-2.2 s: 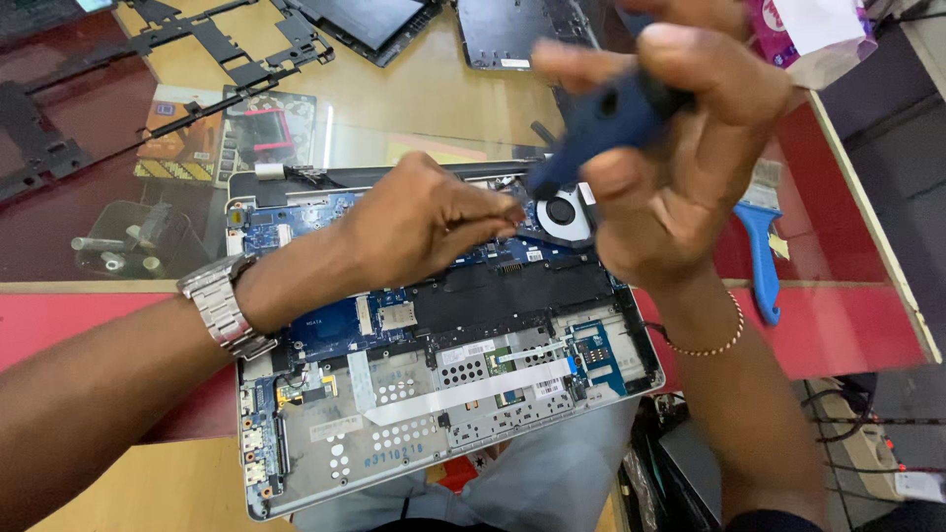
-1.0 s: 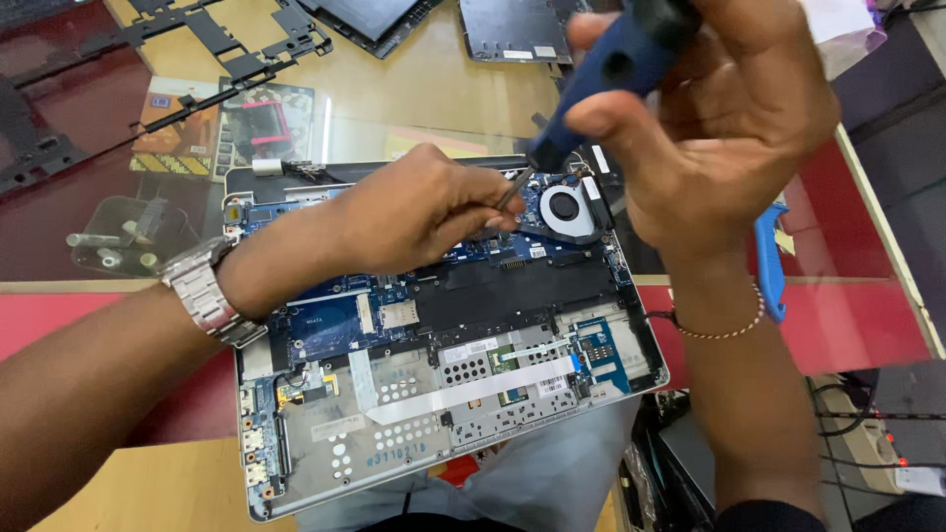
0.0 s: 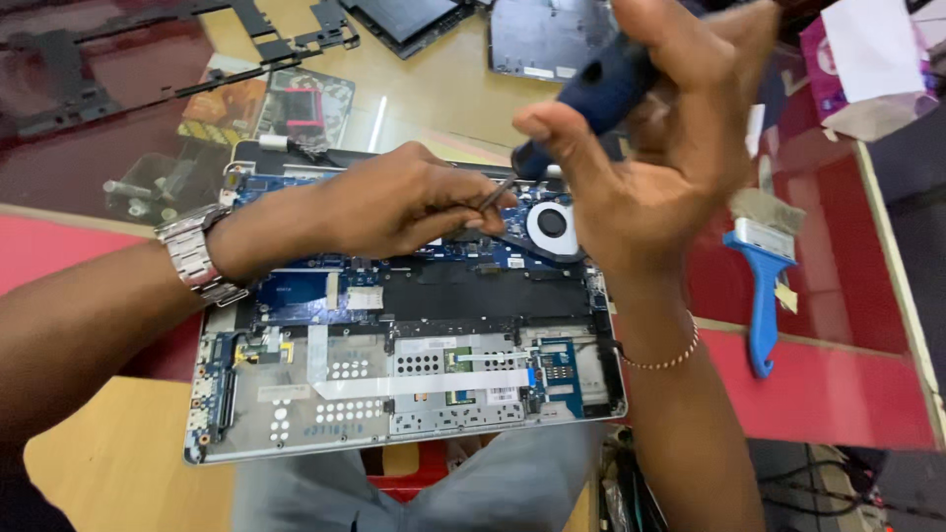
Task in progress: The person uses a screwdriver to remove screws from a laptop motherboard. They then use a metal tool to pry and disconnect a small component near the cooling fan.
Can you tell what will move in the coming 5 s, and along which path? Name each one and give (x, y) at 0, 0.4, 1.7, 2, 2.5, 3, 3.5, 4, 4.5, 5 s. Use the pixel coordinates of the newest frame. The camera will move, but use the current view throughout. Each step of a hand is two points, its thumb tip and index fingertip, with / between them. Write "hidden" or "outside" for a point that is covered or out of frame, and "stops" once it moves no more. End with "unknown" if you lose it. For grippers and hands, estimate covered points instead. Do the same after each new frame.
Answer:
blue-handled screwdriver: (562, 130) (520, 112) (479, 121) (434, 59) (483, 42) (477, 48) (701, 103) (644, 154) (624, 197) (620, 189)
left hand: (485, 231)/(515, 218) (477, 229)/(491, 227) (492, 239)/(498, 237) (482, 229)/(493, 232) (483, 226)/(499, 230) (472, 225)/(506, 223) (434, 243)/(459, 219) (454, 251)/(455, 232) (427, 190)/(449, 178) (363, 187)/(371, 160)
right hand: (532, 115)/(630, 16) (555, 118)/outside (548, 99)/(540, 69) (472, 14)/(489, 64) (570, 15)/outside (495, 54)/(504, 94) (866, 5)/(796, 48) (625, 156)/(645, 157) (600, 206)/(632, 201) (520, 260)/(530, 231)

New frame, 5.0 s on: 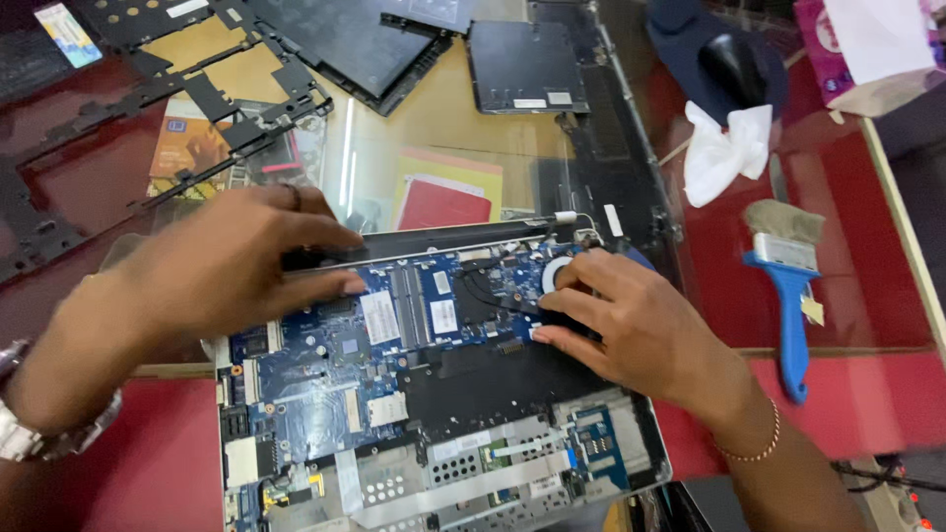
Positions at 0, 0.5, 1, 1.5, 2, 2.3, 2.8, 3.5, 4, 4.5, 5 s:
blue-handled screwdriver: (639, 260) (639, 260) (639, 260) (639, 260) (639, 260) (639, 260) (639, 260) (639, 260) (752, 243) (738, 160) (726, 163)
left hand: (360, 298)/(362, 254) (372, 281)/(375, 275) (374, 297)/(375, 277) (345, 269)/(345, 248) (339, 274)/(340, 257) (342, 272)/(343, 252) (349, 265)/(340, 249) (383, 286)/(390, 243) (540, 311)/(547, 268) (535, 306)/(540, 271) (541, 284)/(540, 275)
right hand: (538, 342)/(545, 310) (532, 328)/(533, 307) (538, 333)/(544, 319) (615, 241)/(612, 226) (556, 269)/(535, 244) (545, 272)/(544, 261) (540, 274)/(538, 261) (660, 239)/(673, 236) (720, 267)/(722, 269) (692, 179)/(679, 177) (623, 226)/(616, 175)

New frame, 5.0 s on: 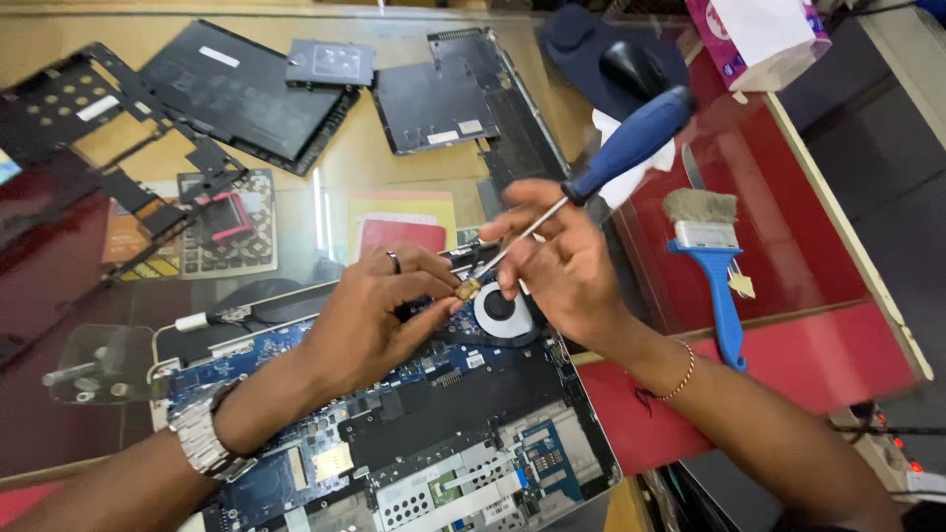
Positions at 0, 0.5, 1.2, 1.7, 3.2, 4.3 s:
blue-handled screwdriver: (579, 189) (597, 113) (516, 208) stops
metal knife with tape on its handle: (692, 168) (692, 168) (692, 168) (692, 168) (749, 377) (602, 211)
right hand: (520, 253)/(512, 204) (603, 194)/(578, 174) (551, 263)/(552, 243) (688, 184)/(732, 201) (784, 453)/(784, 424) (521, 248)/(532, 243)

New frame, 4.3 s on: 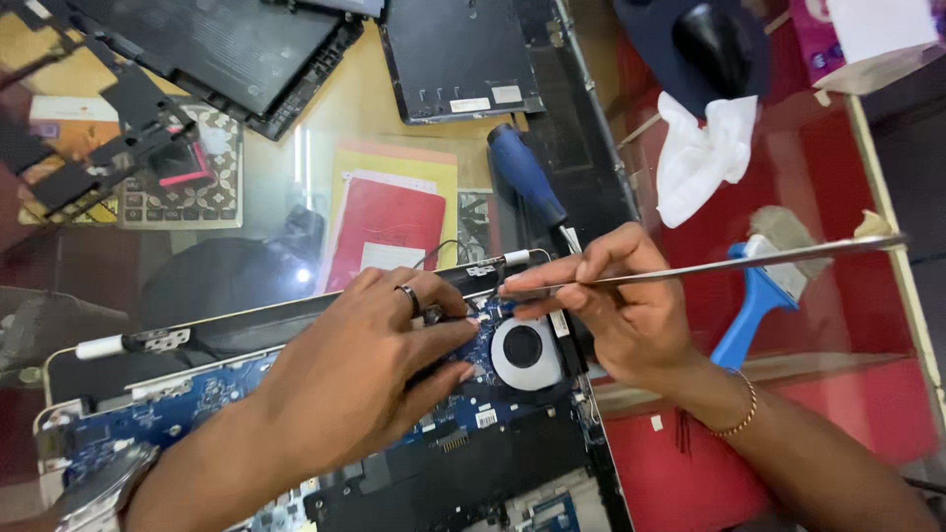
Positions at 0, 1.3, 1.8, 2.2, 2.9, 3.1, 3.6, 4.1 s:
metal knife with tape on its handle: (702, 267) (681, 262) (673, 215) (675, 218) (652, 203) (656, 206) (652, 206) (659, 211)
right hand: (575, 294)/(587, 283) (536, 315)/(538, 301) (534, 300)/(538, 295) (531, 302)/(534, 293) (530, 296)/(533, 291) (538, 295)/(536, 289) (515, 301)/(509, 301) (526, 296)/(520, 287)

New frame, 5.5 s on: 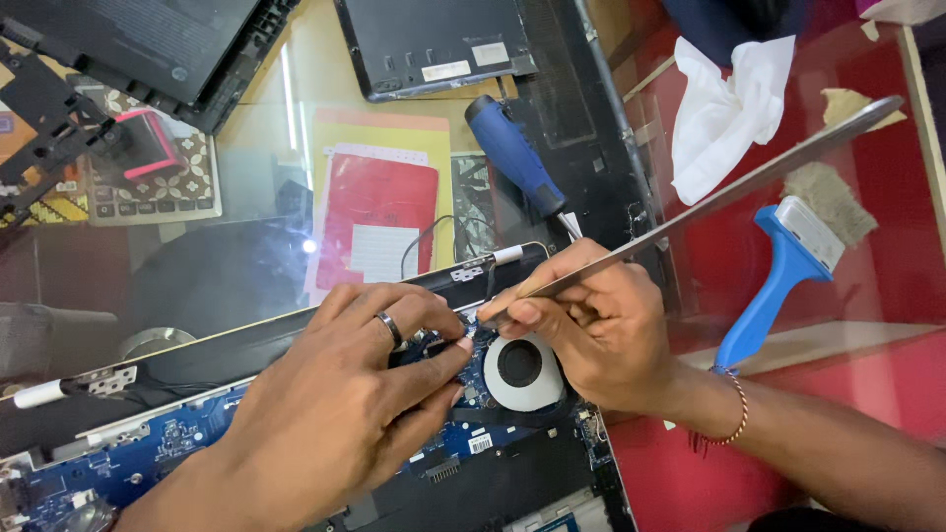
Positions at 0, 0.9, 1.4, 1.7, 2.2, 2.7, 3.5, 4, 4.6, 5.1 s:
metal knife with tape on its handle: (686, 217) (721, 287) (723, 247) (720, 246) (721, 240) (717, 246) (685, 238) (673, 248) (668, 306) (669, 262)
left hand: (462, 399)/(468, 368) (459, 398)/(472, 368) (457, 393)/(475, 372) (459, 392)/(480, 367) (460, 400)/(480, 371) (458, 401)/(476, 365) (474, 439)/(499, 391) (465, 442)/(502, 369) (468, 432)/(495, 378) (438, 434)/(499, 380)
right hand: (518, 315)/(515, 301) (519, 337)/(530, 323) (520, 331)/(509, 318) (519, 331)/(505, 321) (521, 335)/(524, 319) (522, 333)/(513, 316) (524, 331)/(530, 331) (529, 340)/(540, 333) (514, 345)/(522, 342) (534, 346)/(513, 337)

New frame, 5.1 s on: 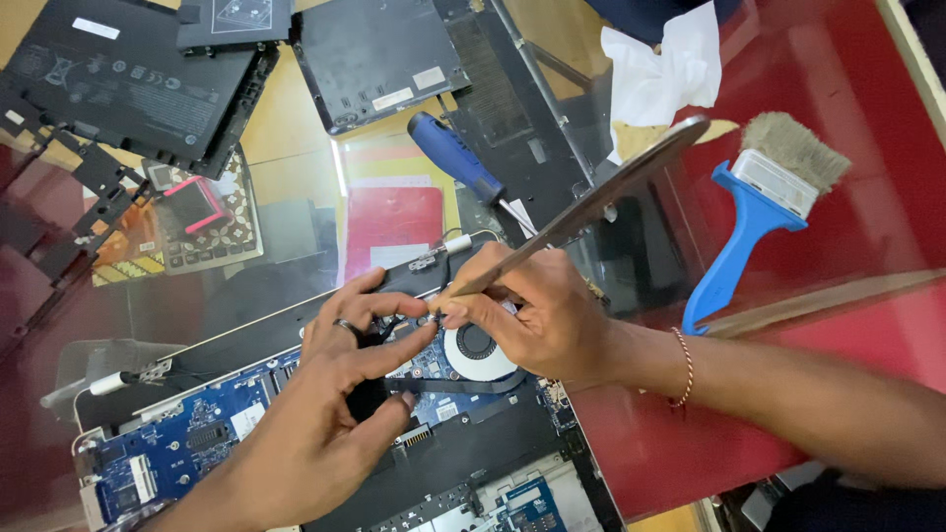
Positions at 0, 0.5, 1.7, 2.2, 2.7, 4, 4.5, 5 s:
metal knife with tape on its handle: (569, 222) (564, 215) (578, 202) (579, 201) (567, 197) (611, 335) (625, 334) (627, 326)
left hand: (400, 399)/(449, 350) (387, 396)/(448, 347) (403, 396)/(445, 342) (404, 396)/(444, 342) (417, 431)/(474, 368) (454, 329)/(445, 304) (445, 332)/(440, 319) (522, 241)/(538, 242)
right hand: (458, 309)/(442, 305) (447, 318)/(447, 309) (458, 307)/(459, 290) (456, 306)/(454, 289) (451, 308)/(459, 294) (654, 407)/(642, 357) (671, 397)/(662, 372) (665, 386)/(664, 375)

